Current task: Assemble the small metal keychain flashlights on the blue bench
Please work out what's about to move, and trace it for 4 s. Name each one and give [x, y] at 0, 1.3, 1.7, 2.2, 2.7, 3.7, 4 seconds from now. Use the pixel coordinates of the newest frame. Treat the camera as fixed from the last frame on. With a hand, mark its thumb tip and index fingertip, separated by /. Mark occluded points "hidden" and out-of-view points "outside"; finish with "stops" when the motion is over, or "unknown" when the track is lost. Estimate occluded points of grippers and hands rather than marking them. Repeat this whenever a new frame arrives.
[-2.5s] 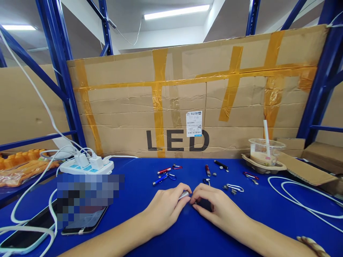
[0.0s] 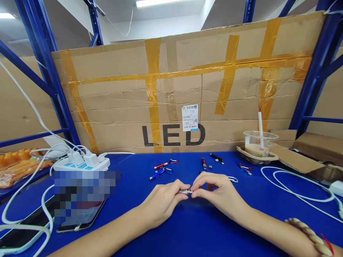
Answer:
right hand: [189, 192]/[192, 193] [190, 189]/[192, 190] [190, 194]/[192, 192] [192, 191]/[188, 189] [197, 194]/[194, 202] [187, 193]/[195, 198] [187, 193]/[195, 195]

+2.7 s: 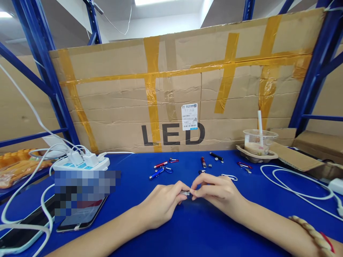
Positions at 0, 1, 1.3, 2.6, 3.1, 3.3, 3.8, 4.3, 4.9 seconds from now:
left hand: [183, 194]/[189, 195] [184, 193]/[189, 190] [185, 190]/[188, 191] [185, 197]/[190, 198] [184, 194]/[193, 190] [183, 192]/[192, 190] [183, 190]/[191, 188] [185, 198]/[191, 201] [184, 196]/[186, 200]
right hand: [196, 192]/[194, 200] [186, 192]/[194, 196] [187, 191]/[194, 193] [188, 199]/[194, 199] [186, 195]/[195, 197] [186, 193]/[194, 195] [195, 188]/[189, 187] [197, 193]/[196, 200] [189, 196]/[196, 200]

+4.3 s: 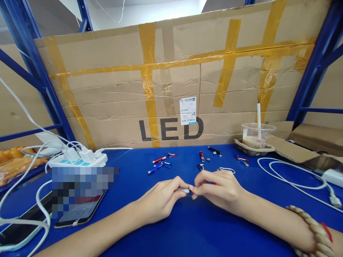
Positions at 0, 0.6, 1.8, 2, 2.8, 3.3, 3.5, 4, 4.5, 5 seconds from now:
silver flashlight body: [184, 190] [182, 188] [183, 181] [183, 181] [183, 184] [183, 182] [184, 183] [190, 194] [181, 180] [179, 177]
small silver button battery: [190, 191] [189, 188] [187, 181] [186, 181] [187, 184] [186, 181] [187, 182] [229, 247] [229, 247] outside
left hand: [184, 191]/[190, 194] [183, 189]/[185, 194] [183, 184]/[191, 181] [182, 183]/[191, 181] [182, 184]/[191, 184] [181, 183]/[190, 182] [183, 184]/[191, 183] [187, 195]/[196, 194] [182, 181]/[187, 180] [179, 178]/[185, 177]
right hand: [196, 187]/[195, 193] [187, 190]/[194, 193] [187, 181]/[193, 184] [186, 180]/[192, 182] [187, 182]/[193, 185] [186, 180]/[190, 184] [187, 183]/[192, 187] [182, 200]/[189, 200] [191, 197]/[194, 198] outside

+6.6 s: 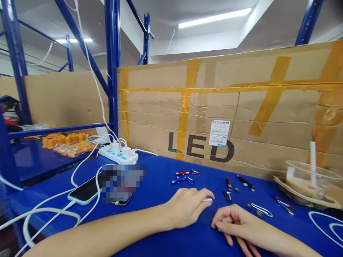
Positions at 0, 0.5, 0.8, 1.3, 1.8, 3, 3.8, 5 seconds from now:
silver flashlight body: [207, 200] [206, 197] [207, 196] [210, 200] [209, 201] [210, 206] [210, 203] [212, 210]
small silver button battery: [219, 229] [218, 224] [217, 206] [216, 205] [217, 197] [216, 209] [214, 204] [218, 212]
left hand: [210, 203]/[214, 199] [208, 199]/[212, 198] [209, 197]/[211, 198] [212, 202]/[216, 203] [210, 204]/[214, 201] [210, 207]/[215, 209] [210, 203]/[217, 205] [212, 210]/[219, 214]
right hand: [213, 222]/[211, 228] [213, 216]/[210, 223] [216, 200]/[208, 203] [217, 197]/[213, 204] [219, 193]/[217, 198] [214, 213]/[217, 212] [219, 207]/[215, 204] [219, 215]/[222, 218]

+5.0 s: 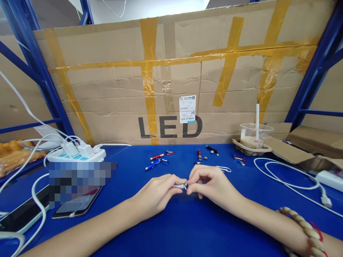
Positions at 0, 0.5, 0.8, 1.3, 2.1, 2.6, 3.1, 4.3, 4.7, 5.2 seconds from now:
silver flashlight body: [180, 186] [179, 181] [179, 182] [181, 188] [179, 180] [179, 183] [176, 177] [181, 188] [179, 184] [179, 182]
small silver button battery: [186, 186] [185, 181] [186, 182] [186, 189] [184, 180] [183, 184] [182, 179] [186, 189] [184, 183] [185, 182]
left hand: [179, 187]/[187, 188] [179, 183]/[187, 181] [178, 184]/[184, 182] [178, 188]/[178, 193] [178, 183]/[180, 185] [179, 185]/[188, 182] [177, 178]/[183, 178] [182, 192]/[193, 186] [180, 186]/[187, 183] [180, 184]/[189, 183]
right hand: [184, 190]/[190, 190] [184, 184]/[189, 179] [186, 186]/[188, 187] [188, 189]/[188, 196] [184, 185]/[188, 186] [181, 189]/[189, 190] [185, 183]/[184, 181] [184, 193]/[191, 192] [181, 187]/[191, 188] [189, 182]/[186, 186]

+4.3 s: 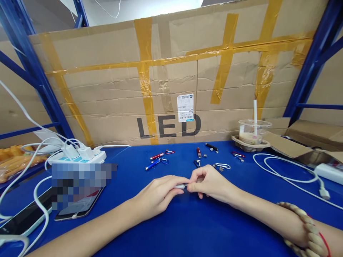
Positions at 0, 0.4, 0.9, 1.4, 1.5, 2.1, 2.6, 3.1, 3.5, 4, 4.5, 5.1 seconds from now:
silver flashlight body: [180, 186] [179, 182] [178, 180] [180, 185] [179, 185] [180, 186] [179, 180] [177, 178] [177, 177] stops
silver carabiner clip with end cap: [222, 166] [222, 166] [222, 166] [222, 166] [222, 166] [222, 166] [220, 166] [218, 167] [215, 167] [209, 156] [193, 169] [189, 173]
left hand: [182, 190]/[193, 184] [180, 184]/[187, 181] [180, 182]/[188, 181] [181, 187]/[189, 187] [181, 187]/[188, 186] [181, 186]/[190, 185] [179, 181]/[185, 179] [178, 180]/[184, 178] stops
right hand: [184, 191]/[190, 189] [180, 185]/[190, 186] [188, 180]/[186, 183] [187, 186]/[192, 191] [184, 187]/[192, 191] [183, 189]/[189, 189] [210, 158]/[209, 158] [223, 165]/[217, 165] [216, 165]/[213, 161] [213, 155]/[208, 156] [192, 166]/[189, 164] [194, 174]/[188, 173]

